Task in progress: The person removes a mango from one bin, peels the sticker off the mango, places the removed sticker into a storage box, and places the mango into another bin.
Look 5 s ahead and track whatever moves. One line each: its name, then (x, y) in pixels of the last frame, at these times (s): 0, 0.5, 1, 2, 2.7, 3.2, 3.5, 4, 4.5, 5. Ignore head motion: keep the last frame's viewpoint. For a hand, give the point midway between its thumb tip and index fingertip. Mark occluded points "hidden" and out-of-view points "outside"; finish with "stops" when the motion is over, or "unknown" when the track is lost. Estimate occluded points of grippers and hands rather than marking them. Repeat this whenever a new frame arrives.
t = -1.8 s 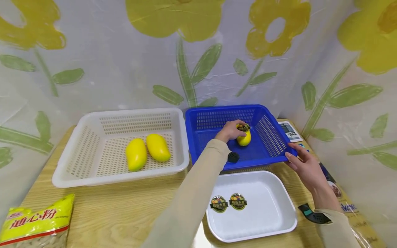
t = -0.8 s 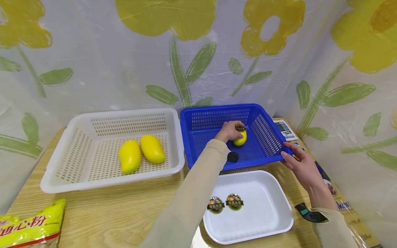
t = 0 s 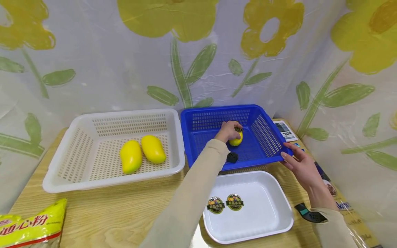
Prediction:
yellow mango: (236, 138) (241, 129) (232, 132) (202, 171) (168, 214) (165, 210) stops
round black and gold fruit sticker: (238, 129) (242, 123) (232, 126) (202, 165) (170, 207) (167, 202) stops
left hand: (236, 132) (240, 128) (232, 134) (197, 180) (168, 220) (166, 211) (166, 207) (166, 206) stops
right hand: (276, 148) (276, 148) (276, 148) (274, 148) (275, 148) (275, 147) (275, 147) (275, 147) (275, 146) (225, 158)

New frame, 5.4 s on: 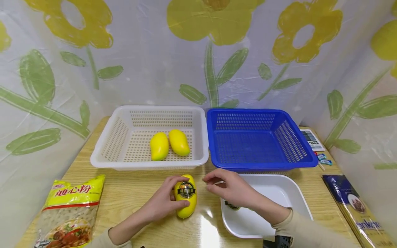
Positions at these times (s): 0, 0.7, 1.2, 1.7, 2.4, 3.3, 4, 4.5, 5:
round black and gold fruit sticker: (186, 190) (185, 190) (184, 191) (185, 190) (184, 191) (202, 172) (266, 179) (272, 185) (271, 190)
right hand: (200, 182) (187, 188) (185, 187) (186, 185) (182, 187) (197, 169) (260, 175) (265, 180) (265, 184)

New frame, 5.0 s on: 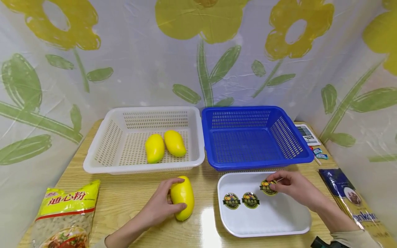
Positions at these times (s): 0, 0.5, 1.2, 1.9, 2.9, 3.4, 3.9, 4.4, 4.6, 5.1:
round black and gold fruit sticker: (269, 187) (268, 190) (267, 198) stops
left hand: (181, 191) (181, 191) (182, 191) (182, 191) (182, 190) (181, 189) (178, 189) (170, 185) (152, 181) (89, 152)
right hand: (262, 182) (261, 185) (259, 195) (260, 197) (219, 187) (195, 184) (181, 189) (176, 186) stops

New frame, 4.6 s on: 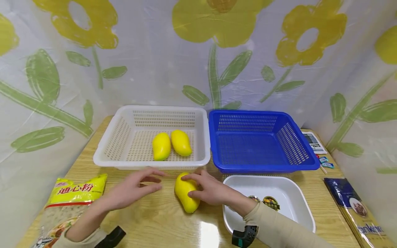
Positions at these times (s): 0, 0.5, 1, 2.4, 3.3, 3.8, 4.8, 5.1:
yellow mango: (187, 193) (187, 193) (187, 192) (229, 188) (236, 168) (220, 146) (138, 146) (134, 150)
left hand: (158, 178) (99, 146) (101, 152) stops
right hand: (181, 185) (181, 185) (182, 185) (227, 180) (234, 160) (216, 137) (132, 137) (129, 142)

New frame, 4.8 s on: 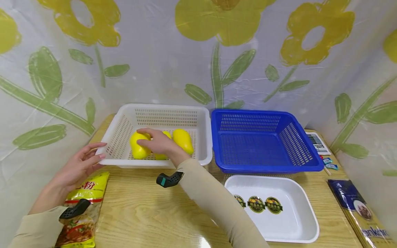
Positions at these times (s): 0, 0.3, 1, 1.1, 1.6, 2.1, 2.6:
right hand: (134, 136) (131, 140) (136, 144) (136, 144) (137, 143) (141, 141) (156, 148)

